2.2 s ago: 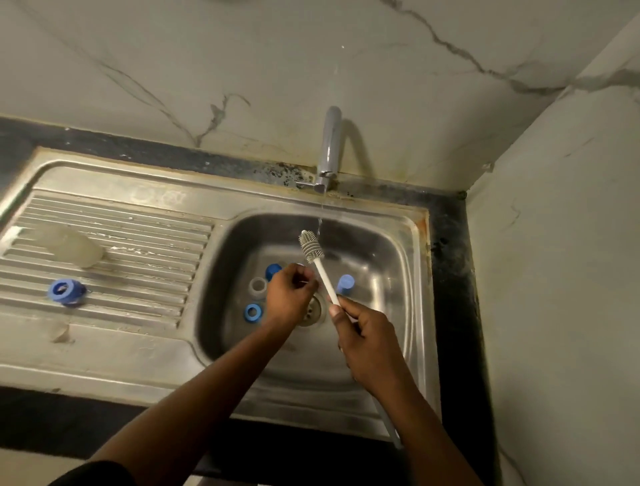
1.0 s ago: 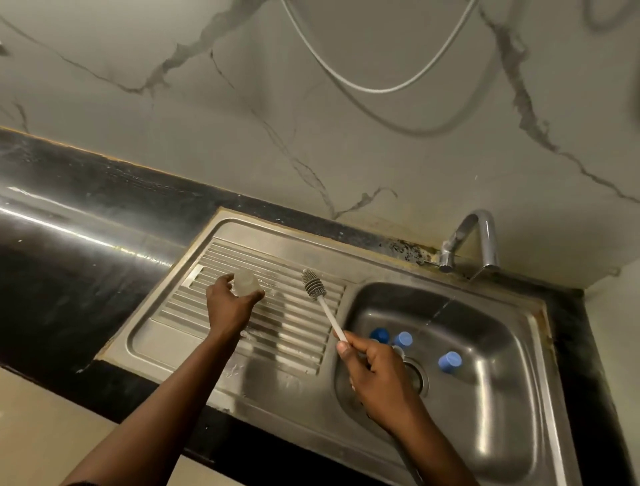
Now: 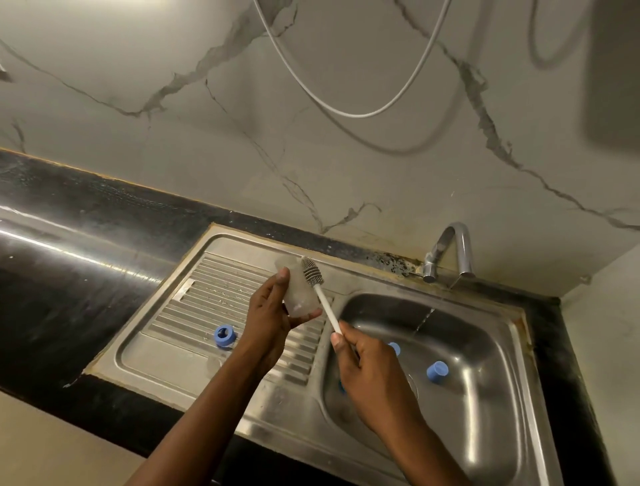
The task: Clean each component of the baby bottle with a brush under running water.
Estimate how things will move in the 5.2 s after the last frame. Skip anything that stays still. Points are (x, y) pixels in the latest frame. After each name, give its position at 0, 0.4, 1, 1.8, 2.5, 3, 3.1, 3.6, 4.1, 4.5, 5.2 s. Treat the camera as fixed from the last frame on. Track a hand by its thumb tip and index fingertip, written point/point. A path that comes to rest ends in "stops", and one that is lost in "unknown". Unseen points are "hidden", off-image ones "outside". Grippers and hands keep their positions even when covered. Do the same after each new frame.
white bottle brush with grey handle: (329, 312) (338, 330) (337, 306) (341, 311) (339, 339) (349, 305) (349, 305) (346, 340) (349, 307) (350, 313) (354, 317)
clear plastic baby bottle: (297, 290) (301, 297) (311, 300) (315, 302) (294, 285) (319, 293) (318, 294) (302, 284) (322, 292) (316, 289) (321, 294)
left hand: (289, 275)/(300, 272) (291, 277)/(301, 275) (304, 280)/(317, 282) (308, 285)/(327, 288) (283, 271)/(301, 274) (305, 284)/(326, 283) (303, 284)/(321, 285) (298, 266)/(310, 271) (310, 275)/(332, 281) (304, 274)/(321, 280) (313, 272)/(328, 278)
right hand: (337, 332)/(328, 318) (348, 350)/(338, 336) (343, 323)/(334, 318) (348, 328)/(338, 327) (347, 358)/(336, 343) (352, 321)/(345, 312) (352, 322)/(345, 314) (354, 356)/(342, 345) (355, 325)/(346, 323) (355, 333)/(345, 333) (359, 334)/(348, 333)

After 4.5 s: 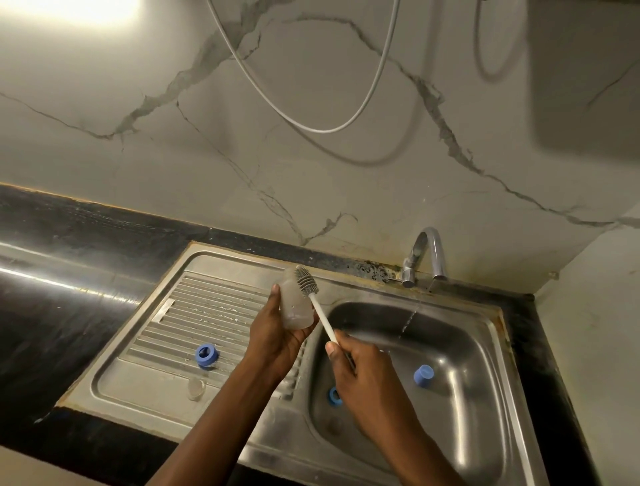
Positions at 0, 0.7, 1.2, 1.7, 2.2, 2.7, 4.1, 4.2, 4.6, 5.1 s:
white bottle brush with grey handle: (326, 323) (330, 327) (331, 326) (336, 344) (331, 324) (327, 330) (329, 341) (326, 348) (329, 326) (328, 325)
clear plastic baby bottle: (295, 302) (299, 306) (302, 305) (303, 312) (308, 312) (295, 303) (291, 305) (283, 299) (293, 304) (293, 300)
left hand: (281, 288)/(299, 292) (289, 285)/(305, 290) (288, 287)/(304, 287) (298, 283)/(311, 292) (298, 291)/(312, 292) (282, 283)/(300, 284) (287, 282)/(304, 284) (282, 272)/(292, 276) (283, 286)/(306, 290) (279, 286)/(304, 288)
right hand: (331, 343)/(322, 343) (335, 344)/(326, 343) (335, 343)/(329, 358) (343, 365)/(335, 364) (335, 341)/(328, 336) (337, 349)/(332, 366) (337, 360)/(327, 355) (335, 366)/(325, 358) (337, 343)/(329, 351) (335, 344)/(326, 355)

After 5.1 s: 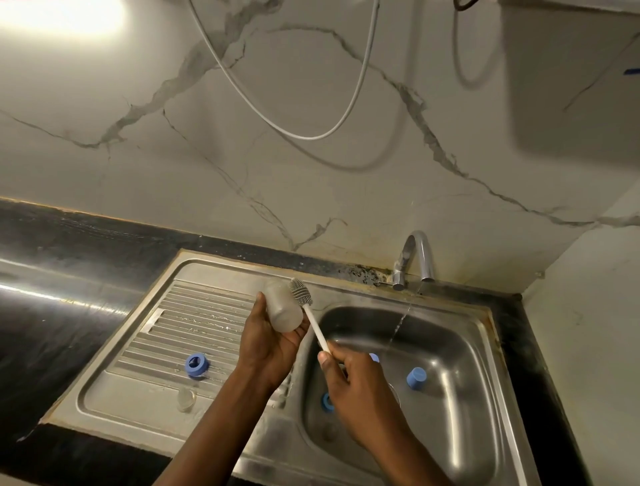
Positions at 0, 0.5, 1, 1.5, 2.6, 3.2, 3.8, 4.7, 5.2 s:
white bottle brush with grey handle: (317, 331) (323, 344) (328, 325) (316, 335) (325, 331) (334, 317) (340, 325) (332, 361) (329, 351)
clear plastic baby bottle: (283, 307) (280, 300) (301, 311) (275, 297) (281, 295) (305, 312) (289, 298) (308, 338) (309, 318)
left hand: (268, 293)/(293, 294) (268, 291)/(291, 290) (288, 301)/(318, 309) (263, 289)/(282, 289) (268, 289)/(287, 289) (292, 303)/(316, 309) (305, 311)/(287, 281) (308, 351)/(325, 320) (311, 333)/(324, 293)
right hand: (324, 349)/(316, 361) (330, 365)/(321, 355) (330, 344)/(326, 328) (325, 353)/(316, 358) (334, 351)/(325, 338) (338, 336)/(331, 332) (353, 344)/(342, 332) (338, 367)/(342, 392) (336, 355)/(320, 349)

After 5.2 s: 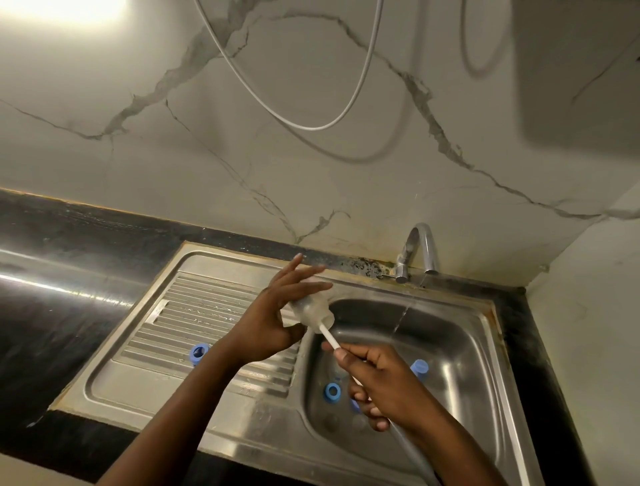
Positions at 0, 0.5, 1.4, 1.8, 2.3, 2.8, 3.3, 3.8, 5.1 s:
clear plastic baby bottle: (312, 309) (302, 295) (304, 302) (298, 298) (289, 301) (290, 292) (308, 284) (300, 295) (302, 299)
left hand: (314, 324)/(327, 284) (295, 293)/(291, 274) (297, 297)/(295, 277) (288, 290)/(293, 279) (285, 287)/(279, 288) (280, 280)/(283, 273) (295, 283)/(295, 268) (299, 284)/(296, 272) (306, 285)/(299, 276)
right hand: (339, 345)/(324, 339) (334, 345)/(326, 367) (334, 352)/(317, 348) (326, 352)/(305, 345) (338, 353)/(325, 323) (333, 358)/(314, 344) (333, 344)/(317, 336) (334, 351)/(328, 321) (333, 349)/(326, 362)

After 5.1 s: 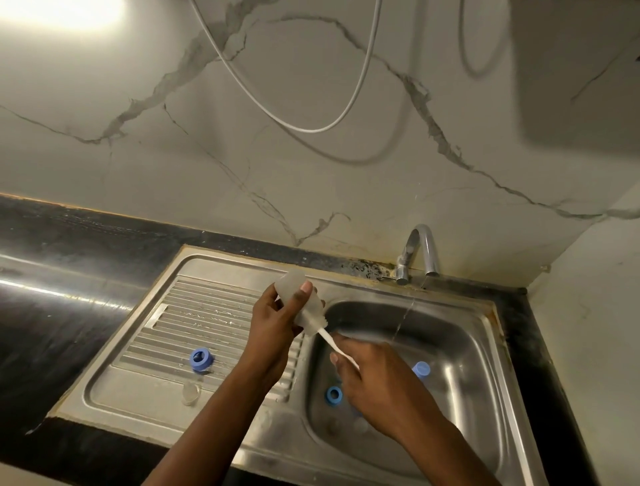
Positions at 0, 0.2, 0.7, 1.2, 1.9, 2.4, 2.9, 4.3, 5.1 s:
white bottle brush with grey handle: (333, 344) (327, 346) (329, 338) (333, 354) (325, 345) (324, 348) (319, 354) (326, 331) (335, 339)
clear plastic baby bottle: (302, 303) (303, 304) (303, 300) (307, 316) (292, 306) (282, 311) (277, 299) (282, 291) (301, 303)
left hand: (306, 289)/(299, 280) (302, 288)/(304, 282) (300, 290)/(293, 279) (304, 292)/(302, 287) (283, 280)/(292, 279) (282, 286)/(268, 291) (264, 275)/(269, 275) (271, 270)/(267, 273) (292, 281)/(289, 278)
right hand: (335, 353)/(327, 367) (333, 353)/(316, 356) (336, 348)/(319, 340) (333, 361)/(325, 371) (338, 357)/(316, 357) (344, 366)/(331, 340) (337, 367)/(317, 363) (339, 347)/(324, 339) (343, 351)/(334, 350)

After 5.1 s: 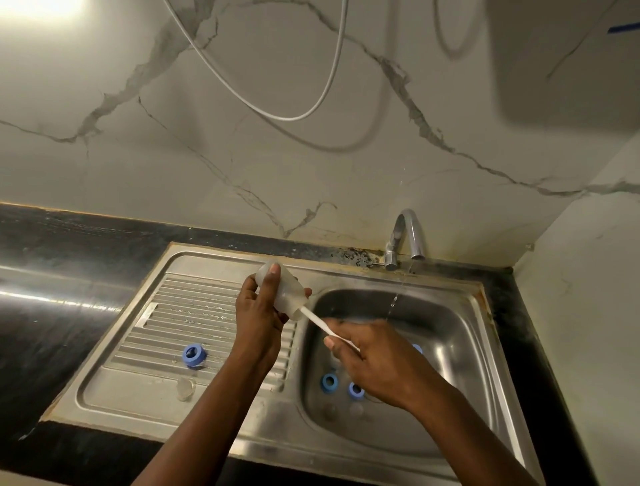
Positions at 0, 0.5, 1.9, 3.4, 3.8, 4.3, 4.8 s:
white bottle brush with grey handle: (323, 326) (353, 345) (479, 379) (422, 362) (339, 354) (268, 350) (256, 345)
clear plastic baby bottle: (284, 291) (310, 313) (426, 370) stops
left hand: (278, 271)/(276, 269) (304, 289)/(300, 294) (428, 358)/(424, 369) (380, 362)/(392, 376) (293, 352)/(301, 357) (209, 345)/(200, 339) (207, 347)/(195, 336)
right hand: (331, 337)/(322, 337) (375, 360)/(364, 357) (492, 396)/(479, 374) (432, 380)/(418, 365) (351, 368)/(338, 367) (278, 364)/(265, 350) (265, 358)/(255, 343)

